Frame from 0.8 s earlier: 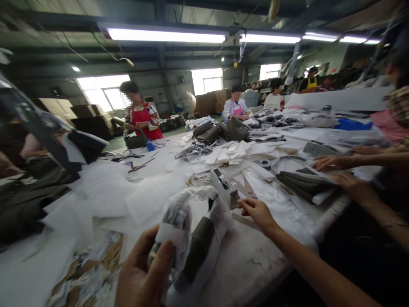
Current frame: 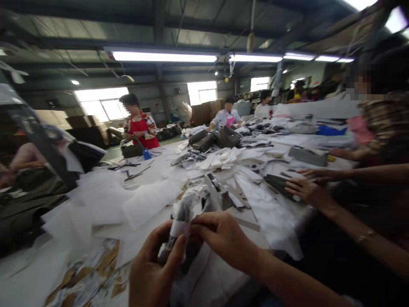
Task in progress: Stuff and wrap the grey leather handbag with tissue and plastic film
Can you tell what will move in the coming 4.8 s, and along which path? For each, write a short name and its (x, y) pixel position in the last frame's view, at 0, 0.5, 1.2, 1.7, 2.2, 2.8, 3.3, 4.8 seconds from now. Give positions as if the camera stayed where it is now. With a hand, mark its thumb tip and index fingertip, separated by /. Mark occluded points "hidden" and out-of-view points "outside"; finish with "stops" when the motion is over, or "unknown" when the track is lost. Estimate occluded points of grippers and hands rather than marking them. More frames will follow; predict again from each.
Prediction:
grey handbag wrapped in tissue and film: (189, 230) (193, 216) (187, 233) (185, 242) (193, 269) (203, 258) (201, 276) (209, 271)
brown hang tag with string: hidden hidden hidden hidden (111, 287) (116, 282) (141, 242) (208, 209)
right hand: (192, 230)/(185, 236) (193, 240)/(178, 233) (187, 229)/(185, 223) (180, 239)/(177, 245) (191, 209)/(192, 221) (204, 216)/(210, 236) (181, 217)/(178, 201) (215, 222)/(207, 220)

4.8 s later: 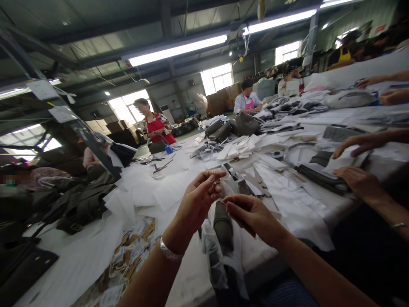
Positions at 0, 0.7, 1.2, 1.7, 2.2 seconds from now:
grey handbag wrapped in tissue and film: (221, 243) (218, 231) (215, 234) (207, 238) (207, 238)
brown hang tag with string: (219, 193) (221, 236) (225, 241) (218, 239) (208, 247)
left hand: (216, 177)/(217, 175) (219, 240)/(222, 236) (212, 252)/(214, 236) (197, 247)/(192, 222) (209, 248)/(198, 218)
right hand: (226, 204)/(220, 203) (224, 243)/(215, 246) (224, 250)/(212, 241) (232, 247)/(217, 225) (210, 243)/(199, 211)

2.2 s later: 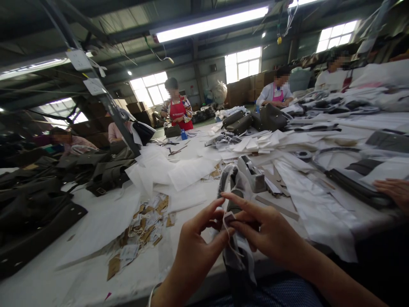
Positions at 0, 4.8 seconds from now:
left hand: (231, 230)/(222, 200) (218, 167)/(220, 168)
right hand: (233, 226)/(223, 194) (230, 100)/(227, 100)

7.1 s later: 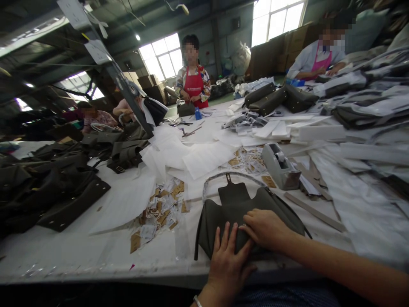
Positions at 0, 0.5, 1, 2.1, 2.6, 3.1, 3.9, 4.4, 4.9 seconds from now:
wide white tissue sheet: (208, 159) (208, 159) (204, 156) (237, 226) (236, 222) (239, 219) stops
left hand: (250, 264)/(252, 239) (258, 263)/(253, 240) unknown
right hand: (243, 226)/(249, 228) (224, 168)/(216, 161) (214, 157)/(210, 157) (253, 244)/(236, 228) (246, 237)/(231, 217) (246, 236)/(231, 216) (252, 233)/(246, 231) (250, 229)/(239, 220) (251, 224)/(238, 210)

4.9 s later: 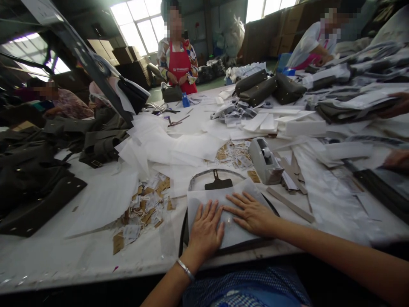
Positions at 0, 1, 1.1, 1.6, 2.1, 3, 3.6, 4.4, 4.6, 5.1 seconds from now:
grey leather handbag with clasp flap: (226, 218) (226, 218) (226, 218) (224, 210) (225, 212) (231, 222) (228, 216) (227, 219) stops
wide white tissue sheet: (225, 215) (229, 226) (229, 225) (228, 224) (229, 229) (232, 230) (228, 212) (223, 216) stops
left hand: (224, 224)/(224, 206) (224, 223)/(223, 203) (224, 221)/(223, 203) (215, 198)/(212, 193) (215, 202)/(209, 205) (229, 239)/(230, 212) (226, 238)/(230, 214) (221, 241)/(226, 229) (220, 245)/(233, 242) (224, 246)/(236, 242)
right hand: (235, 220)/(223, 207) (233, 221)/(223, 200) (233, 222)/(223, 200) (234, 197)/(232, 191) (234, 199)/(239, 198) (231, 200)/(238, 198) (217, 179)/(217, 178) (234, 220)/(219, 221) (234, 222)/(220, 223) (234, 226)/(223, 225)

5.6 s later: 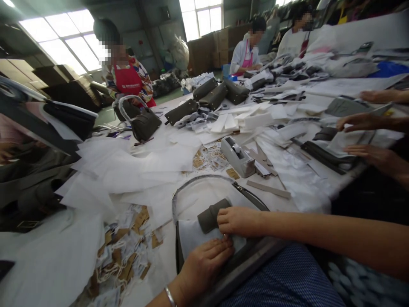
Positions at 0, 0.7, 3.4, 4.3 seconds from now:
wide white tissue sheet: (210, 235) (222, 233) (225, 224) (225, 224)
narrow white wrapping strip: hidden hidden (294, 133) (281, 133)
left hand: (223, 261)/(235, 251) (235, 267)/(238, 245) unknown
right hand: (223, 236)/(226, 234) (249, 252)/(231, 225) (291, 134)/(287, 129) (283, 140)/(275, 123)

